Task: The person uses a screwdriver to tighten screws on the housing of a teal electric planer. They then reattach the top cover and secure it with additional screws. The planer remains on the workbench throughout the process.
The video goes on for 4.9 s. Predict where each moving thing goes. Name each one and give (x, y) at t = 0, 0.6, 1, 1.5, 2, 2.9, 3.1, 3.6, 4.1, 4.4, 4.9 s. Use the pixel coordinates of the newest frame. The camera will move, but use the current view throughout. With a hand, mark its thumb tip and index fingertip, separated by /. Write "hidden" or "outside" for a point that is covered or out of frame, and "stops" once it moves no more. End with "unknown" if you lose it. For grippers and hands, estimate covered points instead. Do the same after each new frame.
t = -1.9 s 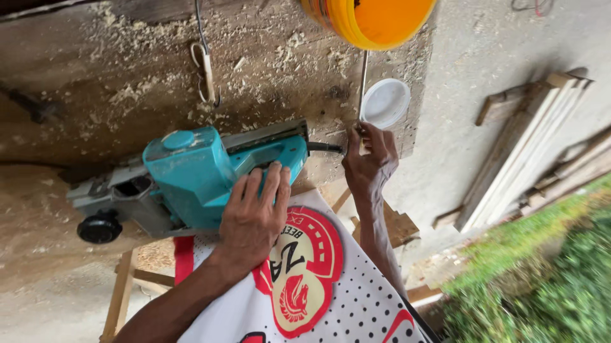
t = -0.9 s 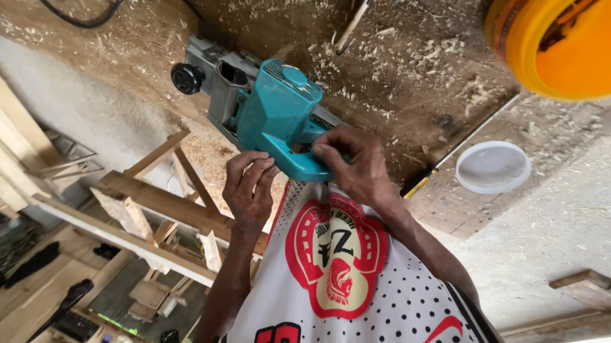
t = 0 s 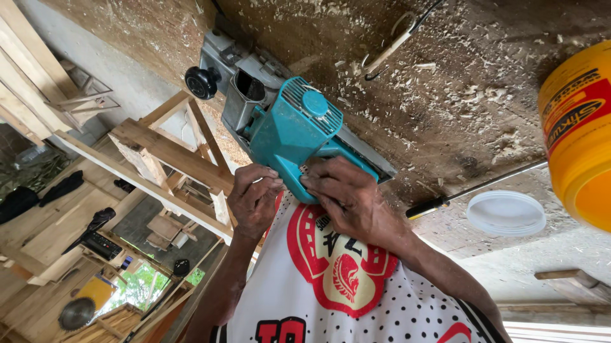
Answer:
teal electric planer: (282, 124) (281, 124) (281, 123) (293, 137) (298, 144) (279, 170) (281, 171) (283, 161) (282, 164) (281, 166) (288, 158)
yellow and black screwdriver: (468, 191) (468, 191) (468, 191) (468, 191) (468, 191) (468, 191) (468, 191) (468, 191) (468, 191) (468, 191) (424, 202)
left hand: (285, 181)/(275, 179) (288, 182)/(277, 179) (287, 189)/(291, 176) (280, 179)/(291, 178) (277, 167)/(300, 170) (278, 167)/(290, 177) (277, 168)/(291, 178) (281, 158)/(294, 172) (281, 164)/(292, 174) (280, 166)/(292, 175) (289, 160)/(296, 165)
right hand: (317, 195)/(304, 180) (319, 190)/(303, 179) (332, 190)/(311, 176) (438, 190)/(440, 181) outside (297, 163)/(300, 158) (296, 160)/(300, 155) (298, 165)/(302, 167) (307, 151)/(313, 147) (312, 145)/(313, 141) (419, 199)/(427, 208)

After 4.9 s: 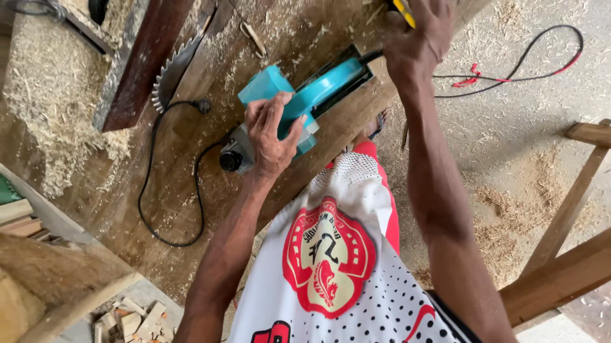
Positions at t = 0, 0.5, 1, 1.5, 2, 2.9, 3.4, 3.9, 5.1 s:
yellow and black screwdriver: (403, 11) (398, 14) (334, 158) (330, 154) (334, 148) (336, 151) (325, 156) (323, 145) (331, 150)
left hand: (302, 118)/(288, 95) (302, 116)/(291, 99) (301, 116)/(293, 100) (299, 114)/(292, 98) (297, 117)/(291, 97) (313, 117)/(299, 88) (302, 111)/(282, 86) (303, 106)/(278, 79) (314, 107)/(292, 85)
right hand: (391, 14)/(398, 2) (393, 17)/(395, 15) (340, 187)/(346, 175) (337, 183)/(341, 170) (345, 177)/(349, 167) (341, 178)/(344, 164) (343, 186)/(345, 171) (347, 177)/(347, 163) (349, 175)/(341, 163)

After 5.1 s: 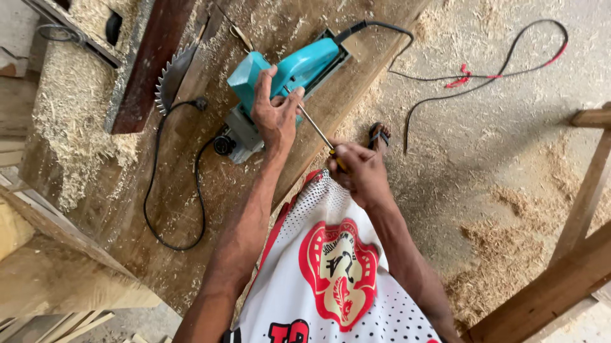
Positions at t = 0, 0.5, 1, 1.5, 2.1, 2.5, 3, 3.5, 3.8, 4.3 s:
left hand: (299, 90)/(277, 71) (299, 90)/(276, 69) (301, 86)/(278, 67) (300, 87)/(277, 67) (301, 89)/(277, 68) (300, 86)/(276, 67) (294, 84)/(275, 66) (282, 90)/(271, 63) stops
right hand: (337, 148)/(329, 138) (333, 155)/(325, 140) (342, 152)/(339, 134) (342, 152)/(343, 135) (344, 148)/(332, 138) (342, 147)/(334, 139) (339, 153)/(337, 138) (331, 153)/(327, 145) (338, 149)/(334, 137) (337, 151)/(332, 139)

